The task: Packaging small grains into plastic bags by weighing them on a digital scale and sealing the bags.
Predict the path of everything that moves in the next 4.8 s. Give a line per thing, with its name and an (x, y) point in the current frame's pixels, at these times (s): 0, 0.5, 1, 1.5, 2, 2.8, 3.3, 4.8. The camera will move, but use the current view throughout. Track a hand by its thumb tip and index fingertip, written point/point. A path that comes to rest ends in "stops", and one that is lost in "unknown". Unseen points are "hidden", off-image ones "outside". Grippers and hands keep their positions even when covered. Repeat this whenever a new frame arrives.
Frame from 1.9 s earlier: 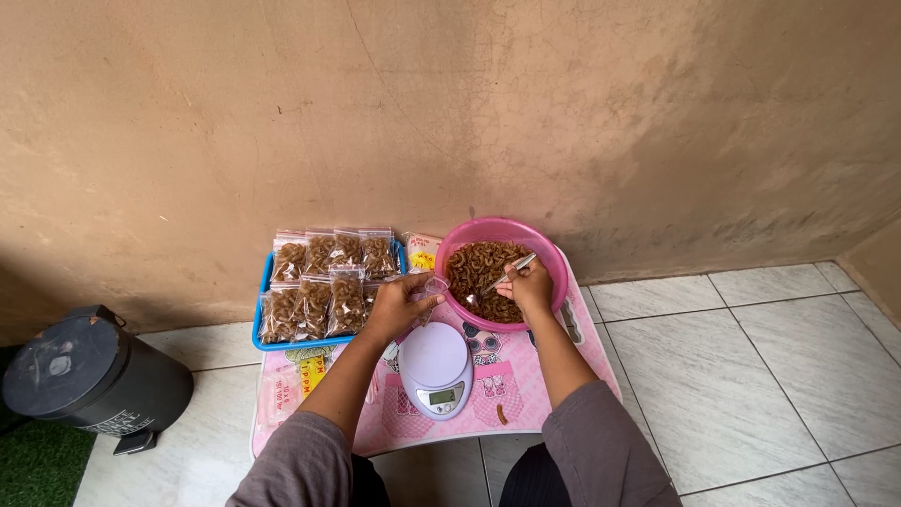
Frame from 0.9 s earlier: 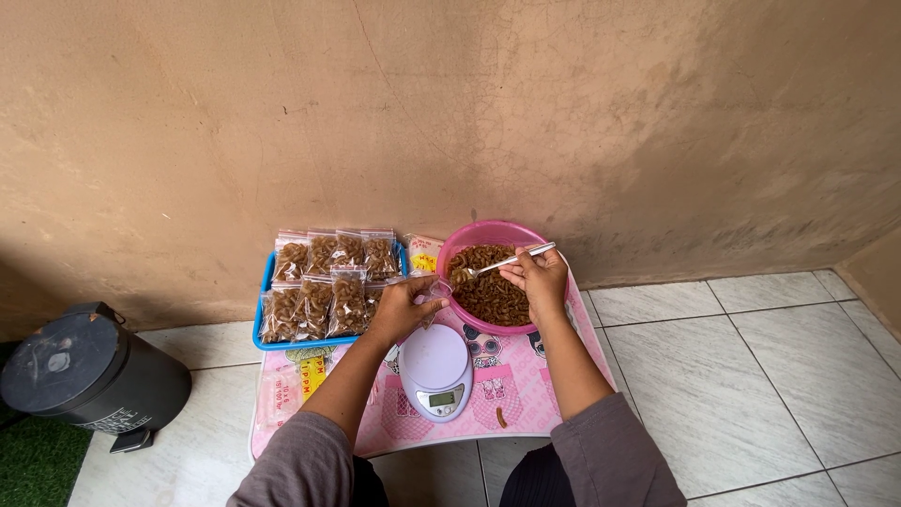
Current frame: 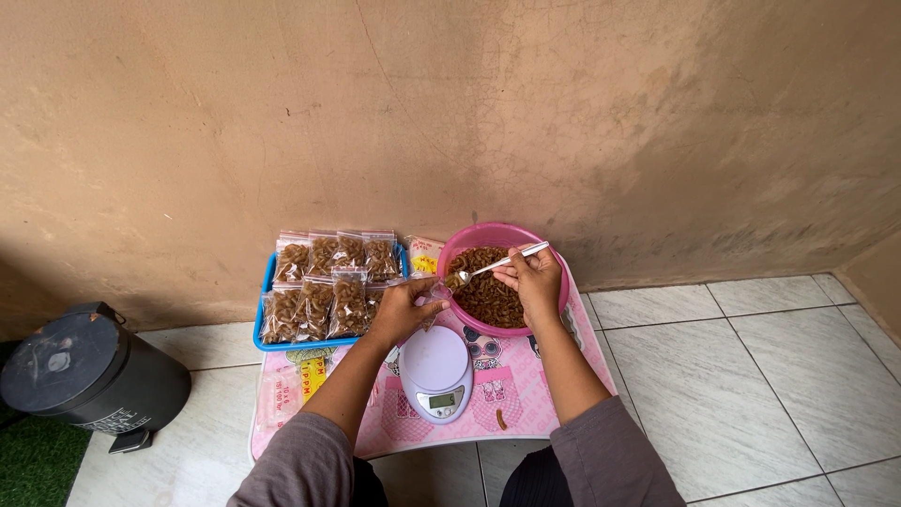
metal spoon: (497, 263) (497, 262) (496, 263) (494, 262) (509, 262) (503, 281) (505, 265) (501, 264)
right hand: (517, 248)/(521, 248) (515, 248)/(519, 249) (514, 248)/(518, 248) (511, 248)/(515, 247) (532, 247)/(537, 247) (521, 267)/(524, 267) (528, 250)/(532, 250) (520, 249)/(524, 247)

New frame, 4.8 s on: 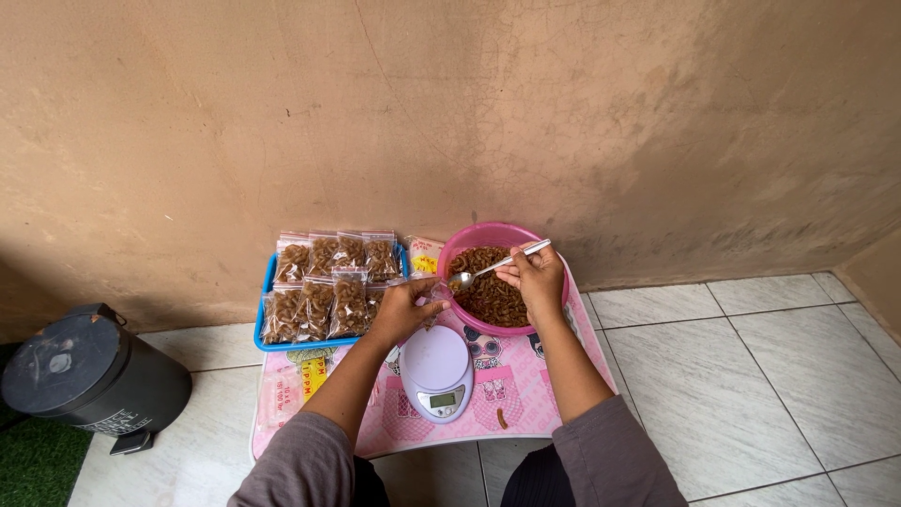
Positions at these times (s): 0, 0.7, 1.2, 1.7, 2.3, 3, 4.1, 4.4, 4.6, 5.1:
metal spoon: (500, 263) (516, 266) (504, 282) (510, 274) (517, 268) (502, 265) (498, 263) (505, 263) (519, 268) (505, 282)
right hand: (519, 248)/(523, 247) (531, 252)/(535, 249) (513, 269)/(516, 267) (528, 260)/(530, 261) (538, 254)/(541, 255) (521, 248)/(525, 248) (517, 246)/(521, 246) (527, 246)/(531, 247) (536, 254)/(541, 252) (514, 268)/(517, 266)

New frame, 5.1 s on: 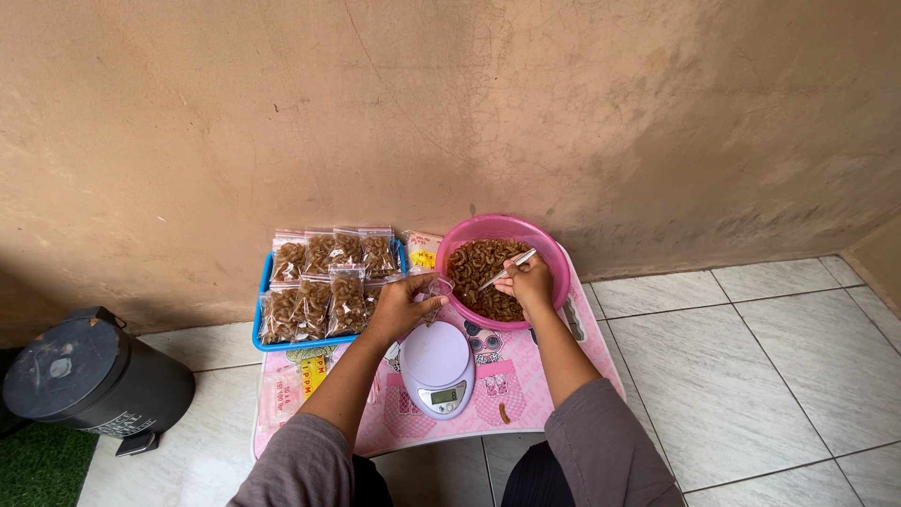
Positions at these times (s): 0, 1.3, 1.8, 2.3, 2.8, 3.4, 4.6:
metal spoon: (503, 275) (498, 260) (498, 258) (497, 255) (503, 256) (524, 271) (557, 297)
small clear zip bag: (432, 299) (434, 299) (434, 299) (434, 299) (433, 299) (413, 329) (438, 369)
left hand: (442, 304)/(437, 278) (443, 304)/(438, 279) (444, 305)/(438, 280) (444, 304)/(438, 279) (442, 303)/(436, 280) (428, 327)/(425, 311) (442, 344)/(431, 320)
right hand: (512, 261)/(514, 258) (518, 240)/(522, 240) (516, 241)/(520, 241) (514, 238)/(519, 238) (523, 238)/(528, 238) (542, 254)/(546, 251) (580, 282)/(582, 279)

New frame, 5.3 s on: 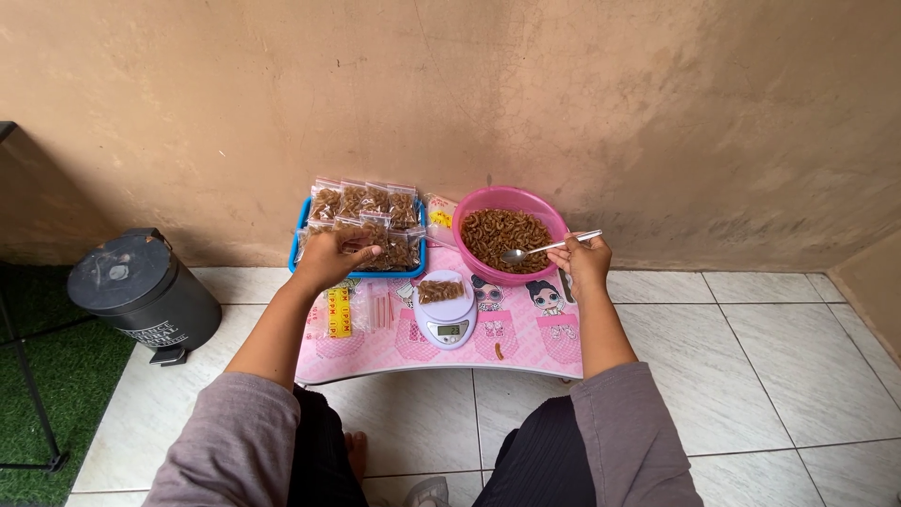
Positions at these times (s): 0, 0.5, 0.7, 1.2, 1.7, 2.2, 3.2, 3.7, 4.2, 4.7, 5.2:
metal spoon: (550, 246) (548, 246) (549, 247) (556, 248) (554, 247) (537, 234) (478, 201) (482, 203) (486, 204) (516, 211) (536, 215)
small clear zip bag: (441, 289) (441, 289) (441, 289) (441, 289) (458, 285) (450, 254) (430, 216) (430, 216) (436, 218) (434, 222) (447, 273)
left hand: (375, 253)/(367, 239) (376, 257)/(367, 242) (384, 259)/(375, 245) (430, 281)/(422, 262) (467, 308)/(454, 276) (461, 273)/(451, 259) (441, 232)/(433, 217) (436, 234)/(429, 220) (441, 238)/(433, 225) (443, 243)/(434, 231) (453, 289)/(447, 275)
right hand: (571, 234)/(575, 233) (570, 234)/(573, 233) (570, 234)/(574, 233) (577, 235)/(581, 234) (575, 234)/(579, 233) (556, 221)/(561, 221) (495, 189)/(499, 191) (501, 192)/(504, 193) (504, 193)/(508, 195) (534, 202)/(538, 201) (552, 207)/(556, 205)

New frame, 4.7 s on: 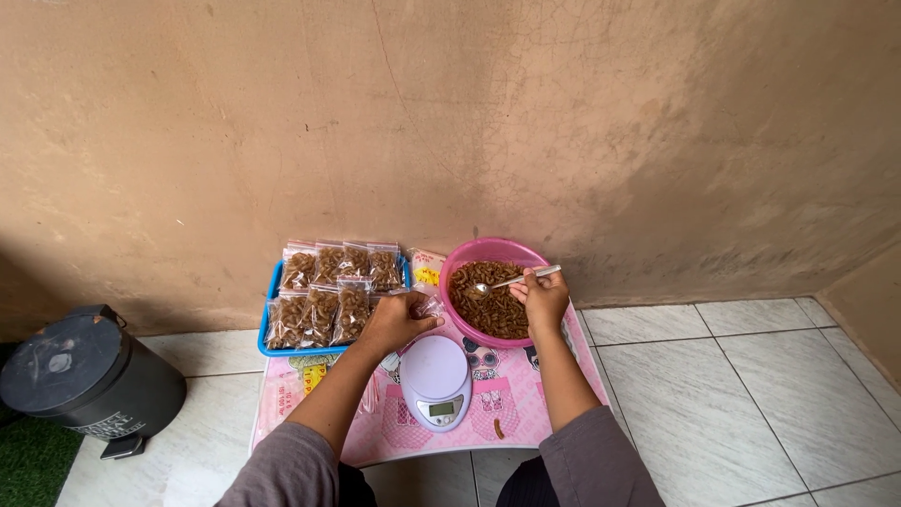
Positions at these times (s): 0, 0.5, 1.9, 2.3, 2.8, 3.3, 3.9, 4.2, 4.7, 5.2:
metal spoon: (512, 282) (539, 297) (575, 387) (579, 402) (558, 354) (512, 293) (494, 272) stops
small clear zip bag: (425, 306) (444, 360) (437, 373) (437, 373) (437, 373) (435, 364) (433, 363) (429, 365) (428, 322) (441, 296)
left hand: (437, 326)/(425, 309) (451, 376)/(442, 357) (358, 335)/(345, 325) (368, 342)/(354, 332) (429, 364)/(421, 341) (450, 362)/(448, 338) (447, 360)/(447, 349) (443, 362)/(442, 348) (436, 308)/(426, 304) (435, 284)/(427, 286)
right hand: (530, 270)/(535, 269) (550, 277)/(554, 274) (570, 287)/(575, 283) (569, 290)/(573, 287) (551, 285)/(554, 283) (504, 279)/(506, 272) (490, 290)/(495, 284) (494, 291)/(497, 285) (493, 290)/(491, 281) (447, 314)/(446, 296)

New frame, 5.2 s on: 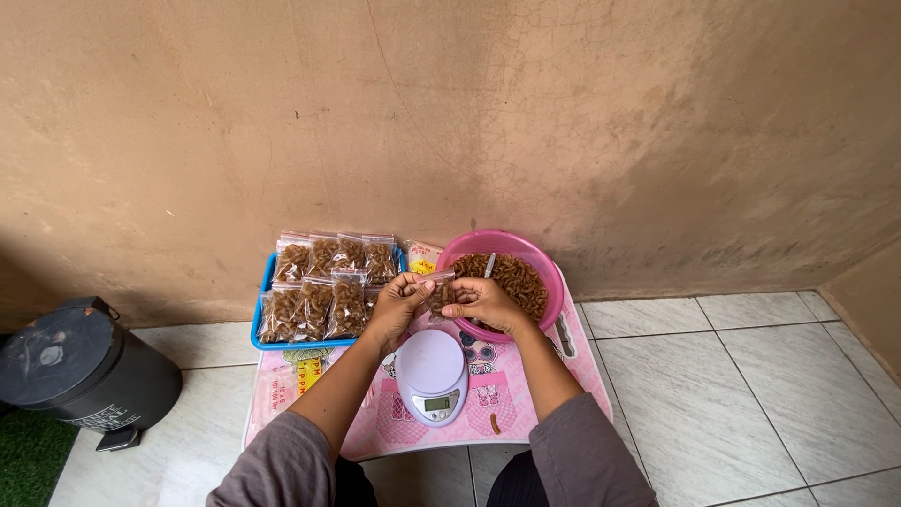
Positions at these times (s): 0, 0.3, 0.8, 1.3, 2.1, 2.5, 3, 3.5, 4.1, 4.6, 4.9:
right hand: (444, 311)/(443, 293) (438, 319)/(438, 290) (435, 310)/(436, 288) (433, 305)/(433, 291) (439, 288)/(440, 283) (441, 284)/(440, 276) (443, 279)/(442, 275) (441, 279)/(441, 274) (438, 281)/(437, 275) (449, 275)/(446, 271) (456, 276)/(451, 272)

